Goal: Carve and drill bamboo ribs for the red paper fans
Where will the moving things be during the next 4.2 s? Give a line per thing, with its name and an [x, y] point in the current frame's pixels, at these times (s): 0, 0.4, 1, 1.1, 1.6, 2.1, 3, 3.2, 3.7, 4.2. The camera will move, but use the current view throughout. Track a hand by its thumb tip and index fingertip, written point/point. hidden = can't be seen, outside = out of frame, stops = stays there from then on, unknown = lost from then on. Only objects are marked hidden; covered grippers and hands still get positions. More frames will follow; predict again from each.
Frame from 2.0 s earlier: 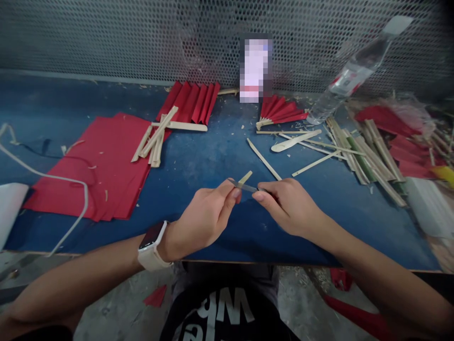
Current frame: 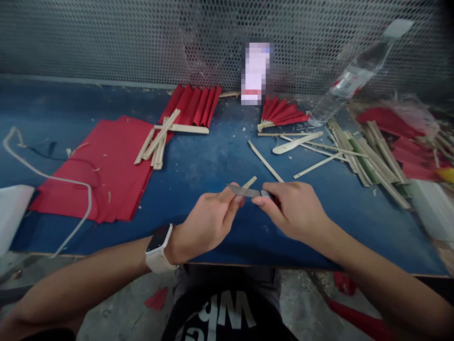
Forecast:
thin bamboo rib: [247, 186] [236, 179] [236, 178] [236, 178] [238, 178] [238, 180] stops
left hand: [238, 192]/[241, 205] [238, 185]/[237, 206] [237, 183]/[237, 205] [236, 184]/[239, 204] [241, 182]/[244, 193] [241, 187]/[244, 194] [238, 185]/[246, 198] [239, 186]/[246, 196] [246, 192]/[236, 206] [247, 192]/[239, 208]

